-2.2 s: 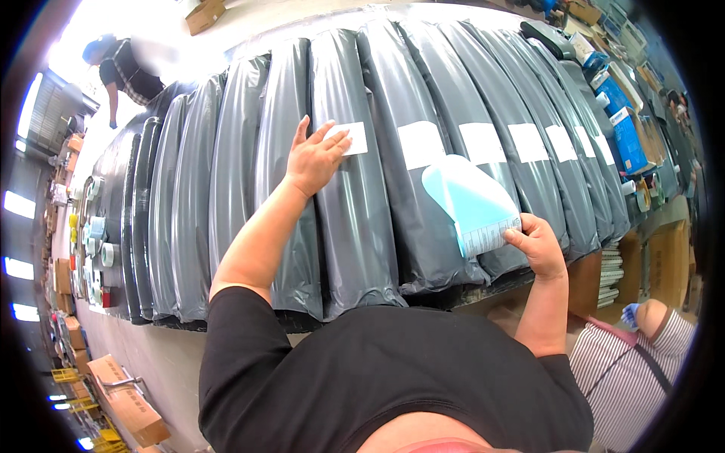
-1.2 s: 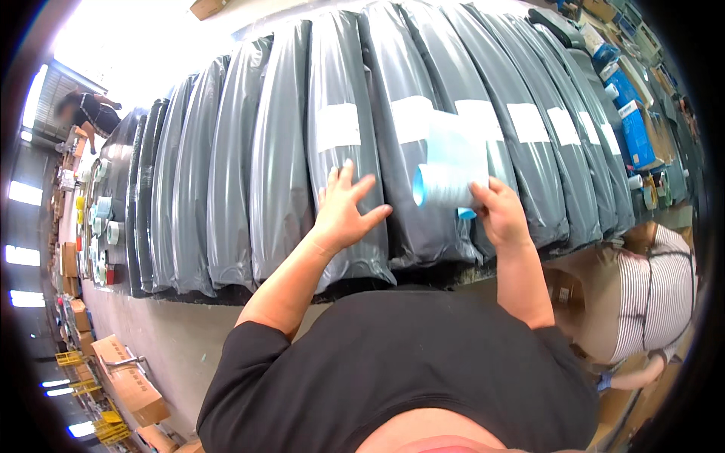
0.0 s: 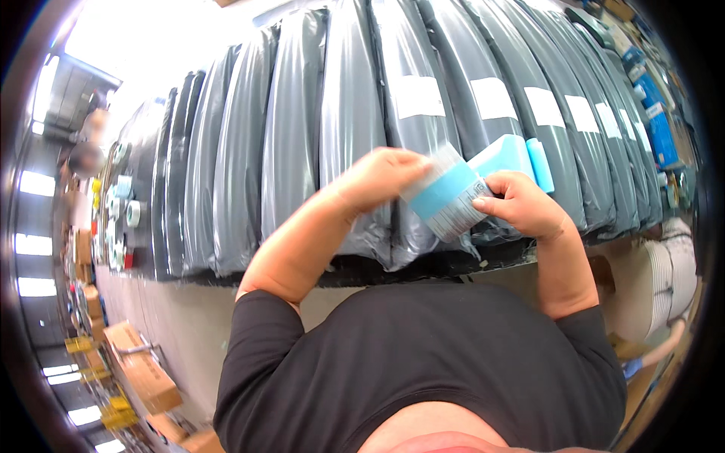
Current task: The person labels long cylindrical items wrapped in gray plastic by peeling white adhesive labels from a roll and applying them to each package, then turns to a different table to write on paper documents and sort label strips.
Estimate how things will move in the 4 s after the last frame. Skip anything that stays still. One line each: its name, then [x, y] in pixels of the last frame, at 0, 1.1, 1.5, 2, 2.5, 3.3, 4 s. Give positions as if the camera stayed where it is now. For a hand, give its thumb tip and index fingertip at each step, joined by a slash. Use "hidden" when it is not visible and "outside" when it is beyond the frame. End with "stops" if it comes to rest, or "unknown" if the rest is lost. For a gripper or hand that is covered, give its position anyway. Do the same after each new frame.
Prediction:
label roll with blue backing: [453, 206] [462, 208] [454, 206] [446, 165] [404, 173] [379, 189] [401, 197]
white adhesive label: [428, 169] [355, 103] [348, 105] [357, 106] stops
white adhesive label: hidden hidden hidden hidden hidden [340, 151] [283, 115]
long gray plastic-wrapped package: [351, 125] [351, 125] [353, 129] [364, 133] [358, 128] stops
left hand: [426, 159]/[428, 165] [374, 155]/[368, 120] [378, 148]/[364, 120] [378, 201]/[331, 163] [379, 168]/[388, 160] [333, 144]/[342, 149] [286, 131]/[291, 123]
right hand: [479, 203]/[491, 207] [487, 203]/[480, 203] [478, 202]/[471, 202] [475, 164]/[463, 160] [422, 189]/[424, 176] [403, 197]/[420, 196] [420, 201]/[423, 200]

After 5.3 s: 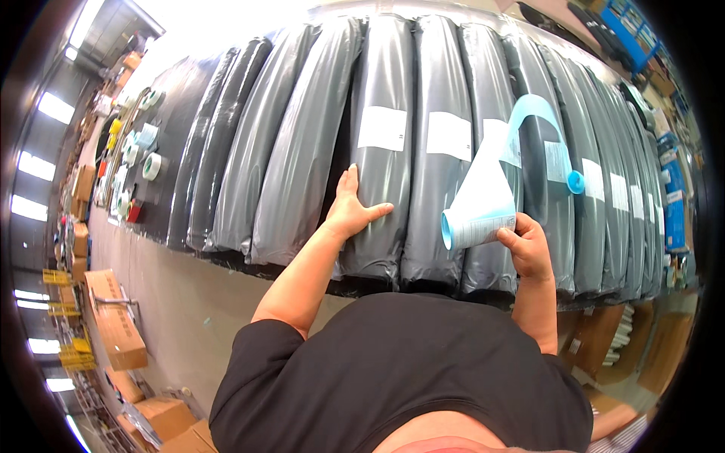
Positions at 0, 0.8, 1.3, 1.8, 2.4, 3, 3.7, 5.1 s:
label roll with blue backing: [480, 225] [454, 210] [448, 220] [440, 223] [424, 234] [421, 239] [411, 238] [451, 202]
white adhesive label: hidden hidden hidden [291, 53] [310, 118] [310, 122] [304, 120] [307, 115]
left hand: [388, 210]/[349, 167] [430, 206]/[419, 190] [440, 240]/[439, 213] [289, 74]/[296, 70] [309, 135]/[315, 125] [324, 157]/[322, 126] [312, 156]/[298, 125] [303, 138]/[317, 122]
right hand: [499, 234]/[492, 223] [468, 235]/[471, 221] [452, 237]/[460, 231] [456, 231]/[460, 232] [442, 235]/[447, 239] [438, 240]/[447, 248] [428, 240]/[434, 245] [468, 202]/[467, 215]

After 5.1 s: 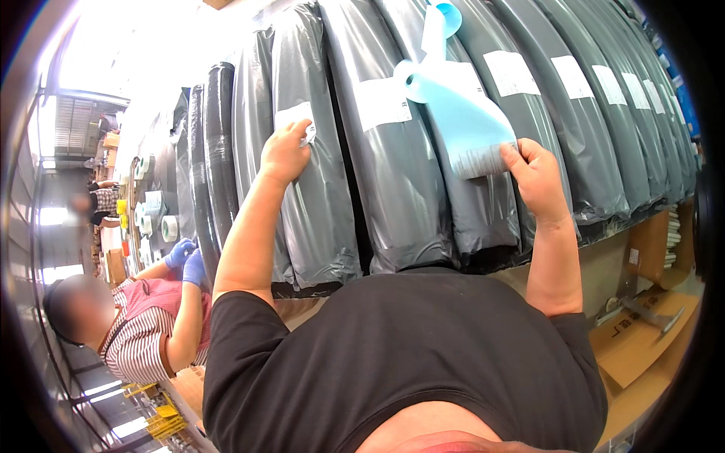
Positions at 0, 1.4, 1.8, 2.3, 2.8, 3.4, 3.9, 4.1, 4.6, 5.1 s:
label roll with blue backing: [483, 156] [488, 140] stops
left hand: [301, 145]/[308, 123] [306, 143]/[303, 121] [307, 144]/[312, 117] [317, 149]/[340, 130] [302, 140]/[311, 111] [300, 150]/[278, 116] [310, 157]/[275, 131] [309, 157]/[270, 133] [326, 154]/[284, 128] [326, 155]/[285, 128]
right hand: [501, 151]/[504, 165] [321, 154]/[327, 151] [311, 157]/[330, 151] [305, 163]/[322, 157] [303, 171]/[329, 151] [310, 159]/[323, 145] [326, 144]/[330, 143] [327, 147]/[328, 142] [329, 133]/[331, 133] [336, 138]/[331, 125]

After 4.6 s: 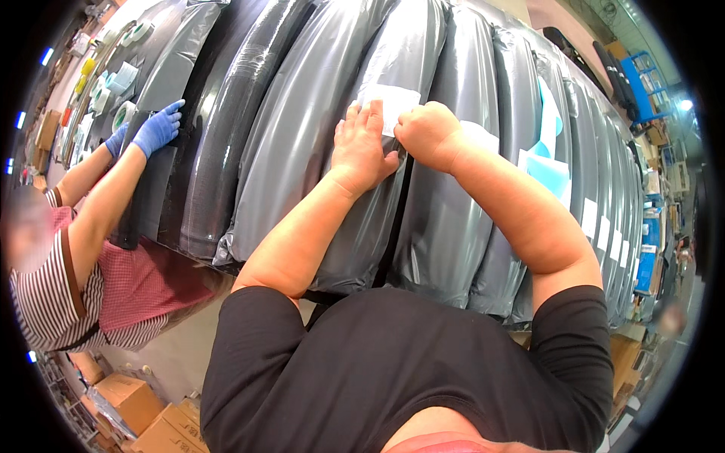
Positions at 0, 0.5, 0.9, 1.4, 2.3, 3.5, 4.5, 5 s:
long gray plastic-wrapped package: [379, 145] [379, 145] [379, 145] [379, 145] [379, 145] [379, 145] [389, 145] [397, 151]
left hand: [391, 155]/[371, 100] [391, 156]/[370, 100] [391, 156]/[369, 102] [393, 154]/[370, 97] [390, 156]/[367, 99] [384, 183]/[342, 130] [384, 238]/[346, 170] [385, 244]/[354, 180]
right hand: [411, 138]/[411, 139] [411, 147]/[415, 133] [408, 142]/[412, 141] [407, 143]/[406, 140] [410, 133]/[402, 149] [397, 145]/[403, 150] [573, 258]/[605, 247] [547, 255]/[564, 241]

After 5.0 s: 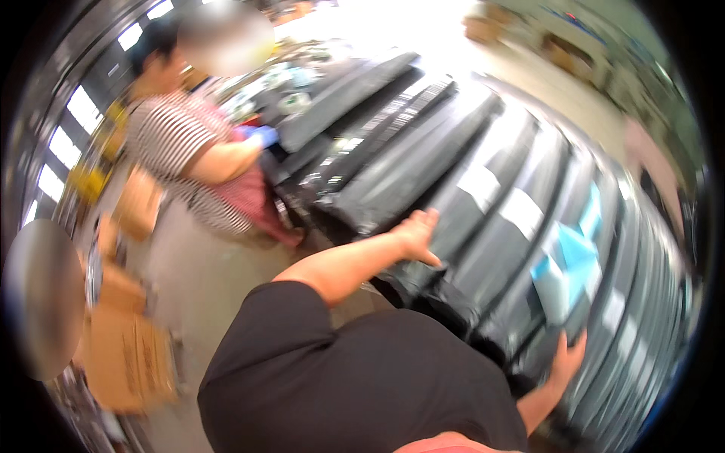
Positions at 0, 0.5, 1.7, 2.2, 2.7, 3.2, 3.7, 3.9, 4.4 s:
label roll with blue backing: [553, 294] [553, 294] [441, 204] [446, 221] [460, 236] [465, 240] [464, 241] [460, 236] [474, 214]
white adhesive label: hidden hidden hidden [437, 198] [446, 119] [423, 149] [423, 157] [418, 149] [414, 156]
left hand: [432, 264]/[430, 211] [466, 258]/[466, 225] [420, 206]/[419, 180] [433, 224]/[446, 214] [440, 106]/[445, 114] [415, 160]/[421, 160] [416, 192]/[425, 172] [430, 177]/[435, 164] [436, 229]/[445, 201]
right hand: [565, 336]/[585, 329] [550, 328]/[563, 326] [441, 225]/[448, 215] [439, 243]/[448, 231] [465, 250]/[470, 240] [471, 253]/[475, 244] [470, 251]/[473, 243] [468, 246]/[474, 236] [491, 218]/[490, 215]

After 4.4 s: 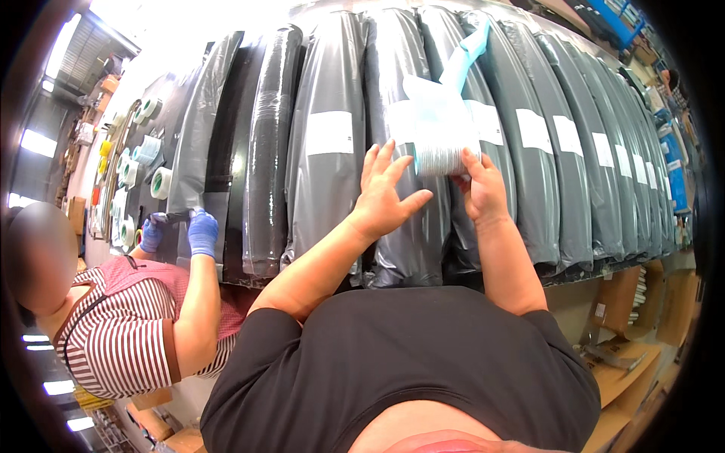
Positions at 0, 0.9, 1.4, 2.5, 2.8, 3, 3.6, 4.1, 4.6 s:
label roll with blue backing: [445, 155] [439, 174] [439, 174] hidden hidden hidden hidden hidden hidden
strip of barcode labels: hidden hidden hidden [122, 208] [122, 208] [122, 208] [122, 208] [114, 195] [102, 224]
left hand: [420, 200]/[406, 163] [318, 356]/[309, 345] [259, 435]/[251, 430] [134, 308]/[133, 300] [129, 274]/[130, 266] [125, 265]/[127, 257] [123, 211]/[122, 204] [117, 219]/[116, 216] [100, 216]/[111, 214]
right hand: [467, 150]/[459, 144] [325, 293]/[308, 280] [256, 411]/[254, 405] [133, 270]/[133, 264] [134, 250]/[133, 244] [130, 237]/[129, 232] [128, 205]/[125, 201] [120, 199]/[121, 197] [102, 230]/[101, 228]

